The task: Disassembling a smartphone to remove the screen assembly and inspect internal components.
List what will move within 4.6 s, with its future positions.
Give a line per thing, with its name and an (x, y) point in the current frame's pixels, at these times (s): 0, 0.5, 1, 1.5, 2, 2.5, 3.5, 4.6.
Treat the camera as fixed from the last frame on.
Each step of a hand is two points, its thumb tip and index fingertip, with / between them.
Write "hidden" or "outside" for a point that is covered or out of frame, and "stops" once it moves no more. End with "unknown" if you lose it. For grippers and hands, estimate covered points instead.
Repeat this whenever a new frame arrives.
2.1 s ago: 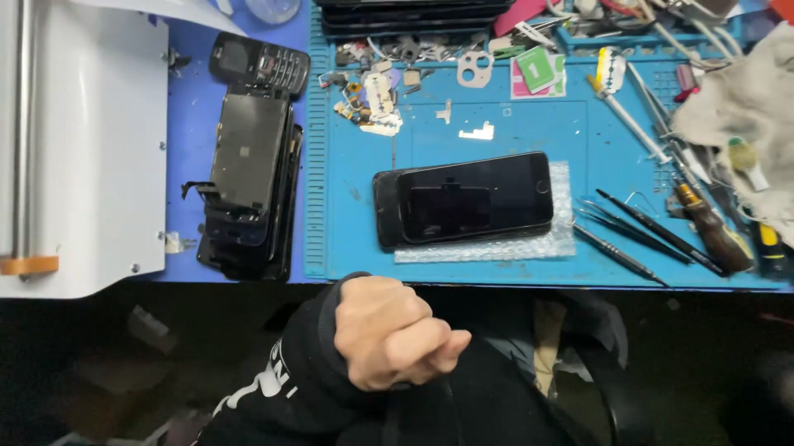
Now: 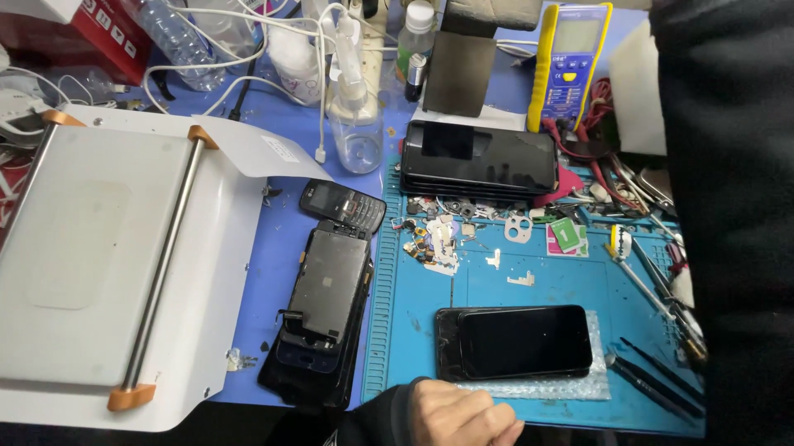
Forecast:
gray precision screwdriver: (650, 385) (650, 385) (650, 385) (654, 361) (674, 340) (665, 341) (651, 342) (651, 342)
bunch of black tweezers: (667, 375) (667, 375) (667, 375) (677, 365) (698, 359) (699, 327) (713, 345) (713, 345)
flux syringe with white plunger: (639, 285) (639, 285) (639, 285) (639, 285) (639, 285) (659, 269) (662, 259) (662, 259)
left hand: (516, 418)/(497, 419) (511, 401)/(501, 398) (499, 406)/(492, 400) (488, 387)/(489, 388) (488, 383)/(490, 380) (484, 382)/(488, 380) (488, 390)/(490, 388) (490, 404)/(492, 403)

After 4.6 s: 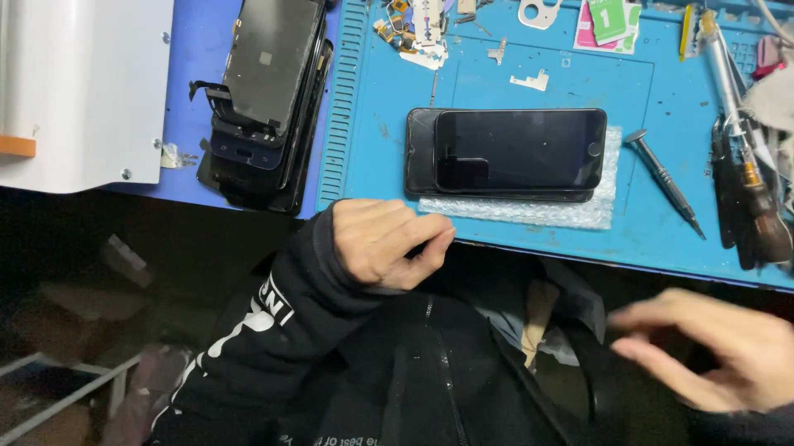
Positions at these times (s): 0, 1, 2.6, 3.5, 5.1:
black iPhone with home button: (520, 150) (542, 162) (670, 209) (594, 179) (585, 183)
black-rimmed phone glass panel: (421, 154) (421, 154) (430, 19) outside outside
left hand: (444, 229)/(442, 225) (444, 225)/(437, 222) (346, 134)/outside outside outside
right hand: (613, 337)/(610, 315) (551, 203)/(544, 105) (660, 252)/(700, 151) (598, 227)/(602, 122) (591, 228)/(597, 128)

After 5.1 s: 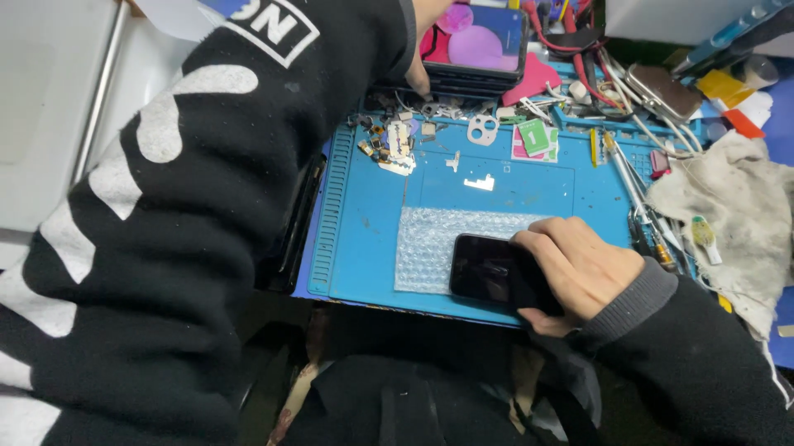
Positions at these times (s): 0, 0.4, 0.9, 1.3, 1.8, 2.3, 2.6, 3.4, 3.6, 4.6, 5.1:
black iPhone with home button: (515, 275) (511, 287) (509, 289) (562, 272) (688, 303) (586, 325) (570, 335) (482, 295) stops
black-rimmed phone glass panel: (459, 37) (463, 58) (463, 58) hidden hidden hidden hidden hidden hidden hidden hidden
bubble wrap pouch: (447, 245) (447, 245) (447, 245) (447, 245) (498, 304) (489, 312) (486, 304) (483, 257) stops
gray precision screwdriver: hidden hidden hidden hidden (586, 272) (586, 272) (586, 272) (539, 251) (529, 247) (514, 221) (540, 224)
left hand: (425, 84)/outside (435, 121)/outside (402, 277)/(449, 213) (439, 348)/(427, 271) (468, 344)/(478, 254) (468, 353)/(461, 275) (466, 351)/(459, 271) (463, 343)/(457, 252) stops
right hand: (530, 311)/(517, 234) (527, 324)/(507, 243) (523, 320)/(506, 243) (575, 308)/(583, 233) (680, 341)/(721, 275) (592, 358)/(603, 287) (576, 366)/(584, 293) (545, 258)/(537, 223) (535, 237)/(527, 222) (532, 227)/(530, 208) (561, 231)/(551, 212)

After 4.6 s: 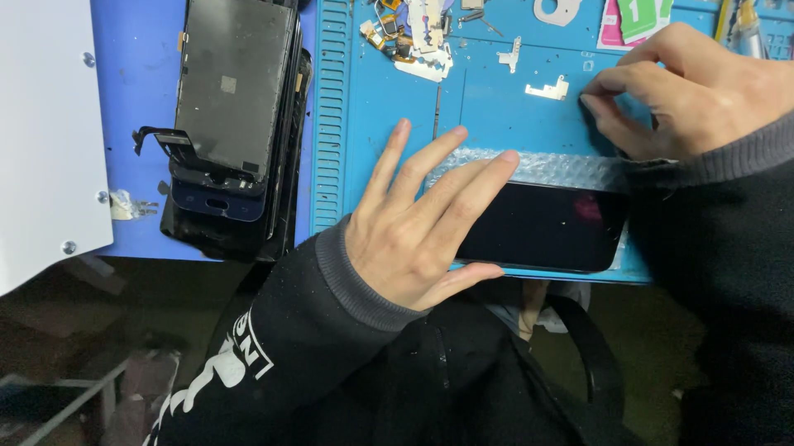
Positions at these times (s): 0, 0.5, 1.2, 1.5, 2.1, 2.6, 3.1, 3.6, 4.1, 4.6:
black iPhone with home button: (531, 225) (531, 225) (548, 219) (546, 212) (543, 212) (544, 214) (535, 216) (540, 230) stops
gray precision screwdriver: (593, 105) (628, 109) (731, 229) stops
left hand: (497, 283)/(508, 161) (498, 283)/(507, 158) (501, 266)/(501, 140) (497, 251)/(497, 140) (489, 248)/(492, 148) (514, 260)/(552, 151) (484, 254)/(480, 152) (479, 256)/(499, 170) stops
right hand: (599, 109)/(607, 79) (633, 112)/(630, 84) (586, 267)/(621, 165) (594, 255)/(624, 168) (618, 247)/(645, 195) (644, 246)/(623, 220) (573, 259)/(606, 171) (568, 276)/(589, 188) (574, 279)/(620, 204) (576, 259)/(620, 179)

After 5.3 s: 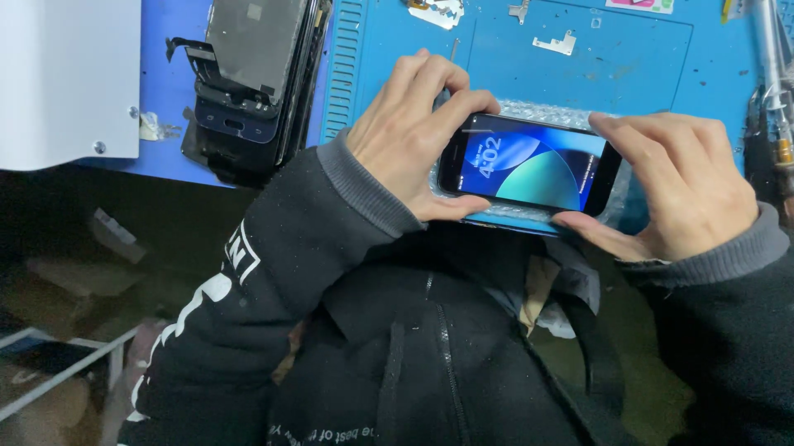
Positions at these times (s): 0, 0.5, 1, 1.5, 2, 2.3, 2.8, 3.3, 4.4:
left hand: (476, 200)/(486, 103) (478, 204)/(488, 106) (476, 204)/(488, 104) (475, 207)/(487, 106) (477, 207)/(486, 107) (476, 210)/(484, 107) (474, 210)/(484, 109) (476, 209)/(485, 109) (482, 215)/(495, 112)
right hand: (571, 214)/(600, 123) (576, 215)/(602, 124) (574, 218)/(599, 129) (573, 218)/(603, 127) (572, 218)/(603, 128) (573, 220)/(603, 129) (571, 220)/(599, 130) (571, 218)/(601, 127) (566, 229)/(610, 109)

